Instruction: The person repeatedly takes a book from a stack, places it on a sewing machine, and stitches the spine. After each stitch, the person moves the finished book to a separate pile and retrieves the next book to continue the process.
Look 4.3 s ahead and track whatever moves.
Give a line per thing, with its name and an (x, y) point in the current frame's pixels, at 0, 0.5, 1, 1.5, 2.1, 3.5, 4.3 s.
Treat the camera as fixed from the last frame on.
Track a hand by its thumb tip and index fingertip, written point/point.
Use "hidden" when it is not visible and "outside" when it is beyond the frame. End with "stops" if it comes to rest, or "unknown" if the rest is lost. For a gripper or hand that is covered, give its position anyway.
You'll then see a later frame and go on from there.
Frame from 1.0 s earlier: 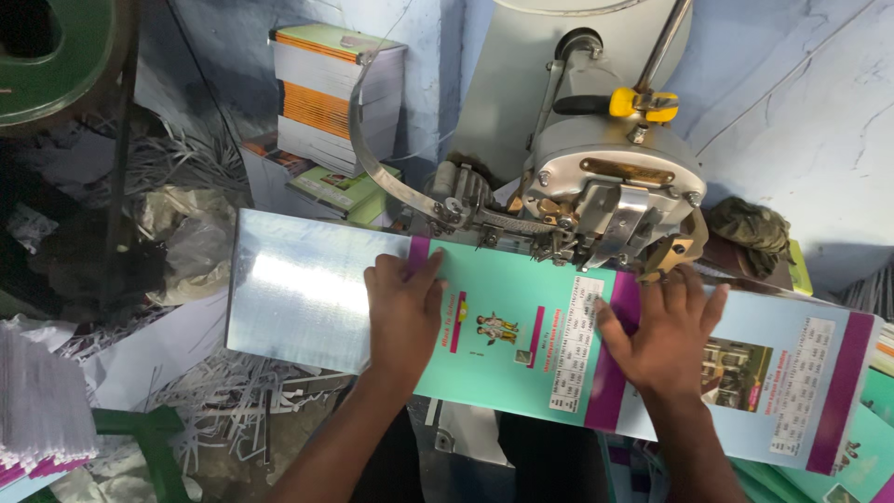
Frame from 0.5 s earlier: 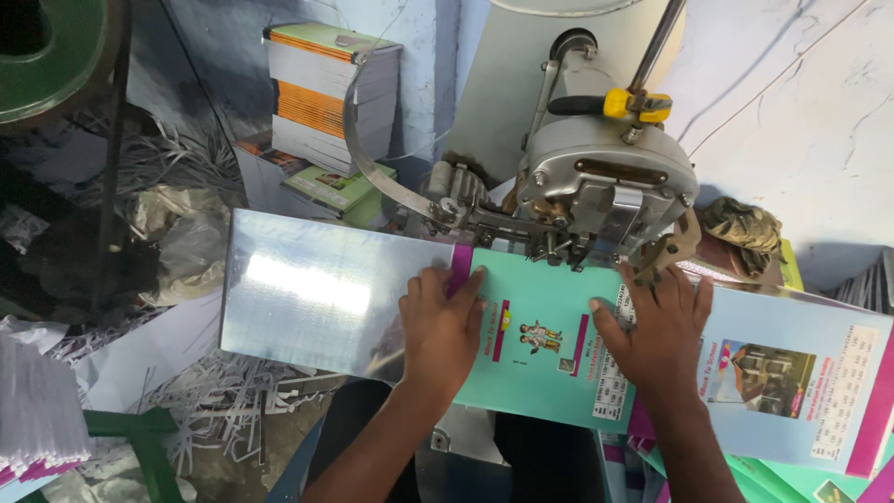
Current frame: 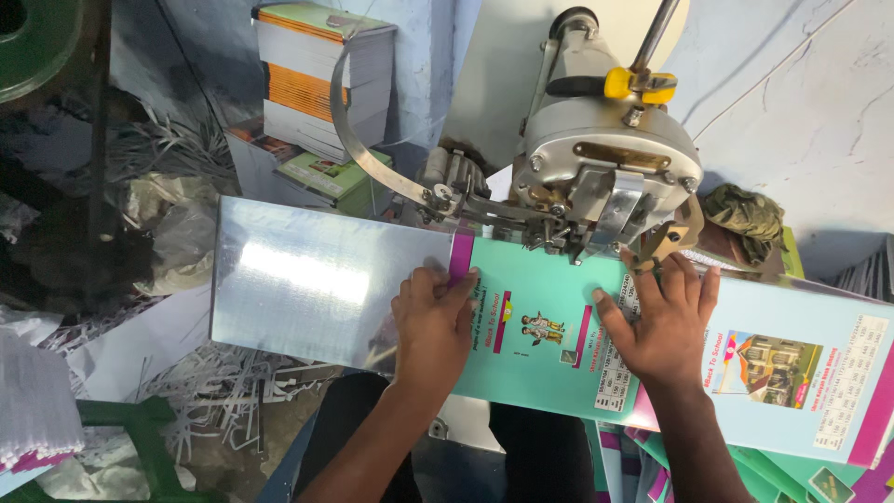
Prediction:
long green and blue book with magenta stripes: (654, 349) (663, 350) (715, 364) (742, 369) (748, 366) (795, 382) outside
left hand: (468, 305)/(475, 278) (477, 309)/(487, 281) (518, 323)/(522, 290) (528, 342)/(525, 299) (534, 342)/(530, 299) (545, 354)/(556, 297) (627, 396)/(636, 342)
right hand: (598, 300)/(629, 255) (595, 302)/(633, 269) (581, 317)/(612, 258) (599, 321)/(634, 275) (607, 323)/(639, 273) (770, 364)/(740, 282) outside

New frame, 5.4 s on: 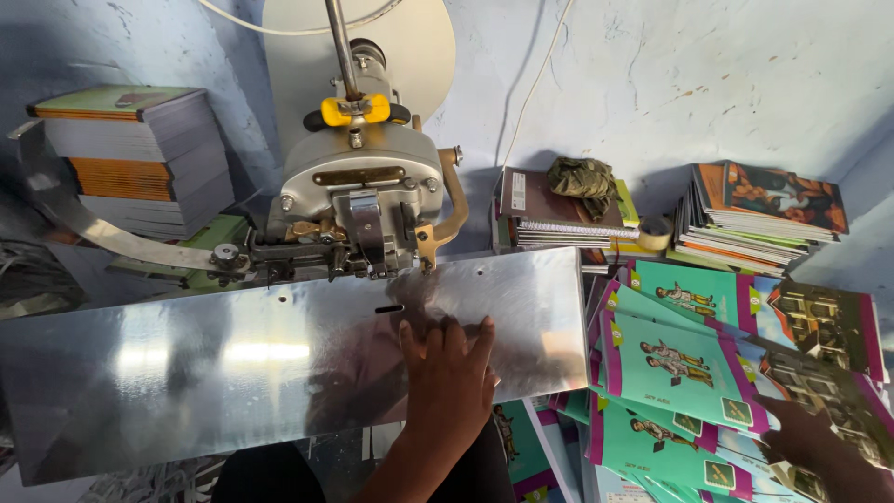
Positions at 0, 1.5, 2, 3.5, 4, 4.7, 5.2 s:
left hand: (494, 378)/(489, 322) (315, 368)/(296, 332) (300, 385)/(277, 346) outside outside outside outside
right hand: (755, 437)/(748, 390) (466, 318)/(482, 269) (385, 333)/(381, 296) (245, 344)/(228, 313) (252, 346)/(238, 313) (267, 350)/(244, 315) (178, 370)/(149, 331)

